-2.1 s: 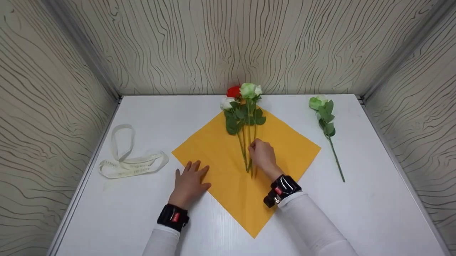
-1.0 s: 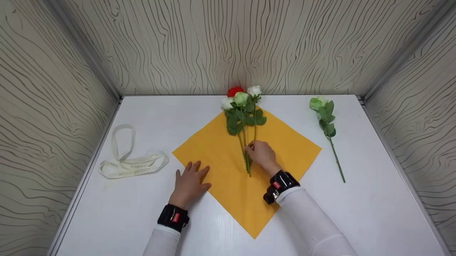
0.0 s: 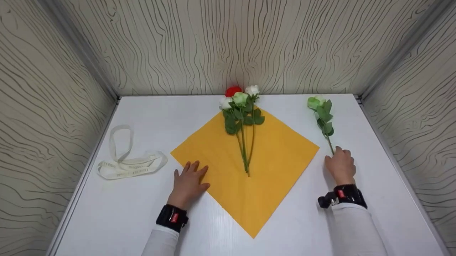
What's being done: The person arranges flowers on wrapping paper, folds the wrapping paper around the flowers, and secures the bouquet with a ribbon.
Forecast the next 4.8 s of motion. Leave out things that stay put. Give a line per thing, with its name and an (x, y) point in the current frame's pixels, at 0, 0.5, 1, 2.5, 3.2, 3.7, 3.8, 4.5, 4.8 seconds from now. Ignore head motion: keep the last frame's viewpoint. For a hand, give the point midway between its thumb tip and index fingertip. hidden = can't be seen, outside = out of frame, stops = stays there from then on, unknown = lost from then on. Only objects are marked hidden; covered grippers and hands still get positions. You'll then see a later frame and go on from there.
light green rose: (325, 125) (325, 125) (325, 125) (295, 96) (253, 106) (249, 109) stops
right hand: (337, 158) (342, 172) (341, 173) (304, 150) (264, 152) (259, 156) (258, 157) (254, 159) (263, 161)

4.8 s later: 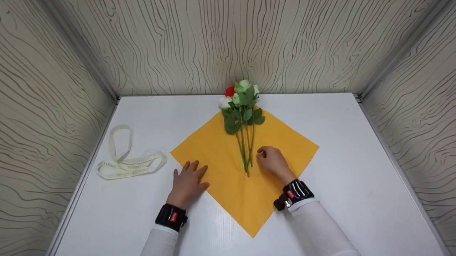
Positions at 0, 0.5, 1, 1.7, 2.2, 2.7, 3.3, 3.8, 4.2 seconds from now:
yellow-orange wrapping paper: (245, 161) (245, 161) (245, 161) (245, 162) (245, 160) (245, 152) (245, 159) (245, 152) (245, 152)
left hand: (213, 181) (211, 180) (216, 187) (220, 193) (219, 188) (219, 182) (217, 186) (214, 177) (212, 174)
right hand: (263, 161) (286, 177) (285, 192) (285, 191) (285, 183) (285, 188) (291, 182) (285, 175) (284, 172)

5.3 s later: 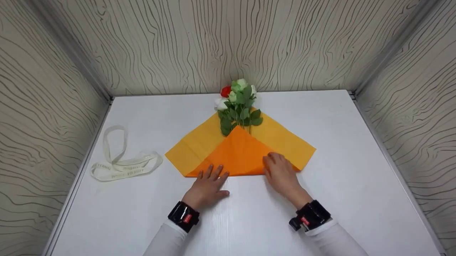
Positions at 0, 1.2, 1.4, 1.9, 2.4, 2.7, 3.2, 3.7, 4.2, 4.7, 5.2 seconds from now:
right hand: (269, 171) (269, 188) (284, 187) (270, 185) (258, 188) (259, 188) (281, 186) (296, 187) (271, 186) (262, 187) (263, 183)

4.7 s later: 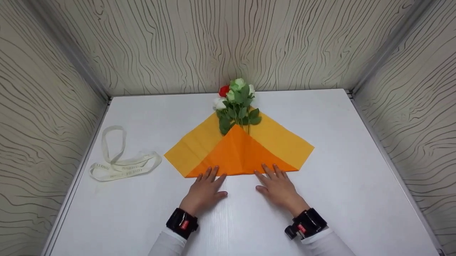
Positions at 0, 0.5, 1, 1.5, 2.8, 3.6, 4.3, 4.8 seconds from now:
yellow-orange wrapping paper: (239, 149) (239, 149) (239, 149) (239, 149) (240, 149) (246, 147) (247, 146) (251, 146)
left hand: (231, 190) (213, 182) (201, 170) (197, 168) (199, 169) (208, 160) (220, 159) (238, 170)
right hand: (261, 186) (262, 182) (266, 174) stops

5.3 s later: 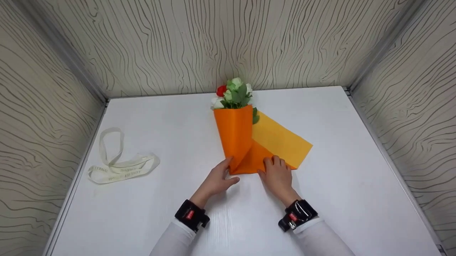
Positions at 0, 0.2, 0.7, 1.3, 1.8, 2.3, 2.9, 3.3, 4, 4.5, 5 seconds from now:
yellow-orange wrapping paper: (252, 143) (252, 143) (252, 144) (253, 144) (253, 146) (247, 151) (245, 155) (244, 156) (243, 159) (244, 165) (245, 164)
left hand: (243, 172) (244, 174) (245, 181) (246, 184) (244, 187) (237, 189) (234, 191) (233, 184) (227, 174) (224, 172) (215, 154)
right hand: (266, 172) (266, 172) (270, 170) (260, 165) (252, 169) (246, 176) (244, 181) (241, 177) (240, 180) (241, 184) (241, 185)

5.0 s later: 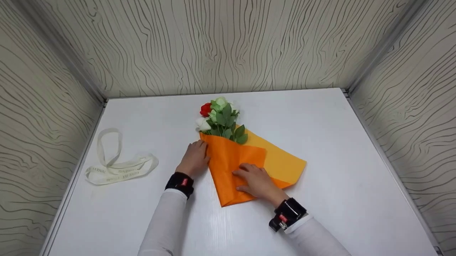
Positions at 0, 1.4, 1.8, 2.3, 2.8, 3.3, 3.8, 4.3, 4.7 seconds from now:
left hand: (214, 155) (218, 173) (215, 162) (212, 150) (218, 161) (224, 180) (225, 186) (226, 188) (224, 176)
right hand: (240, 186) (240, 186) (240, 186) (239, 186) (239, 179) stops

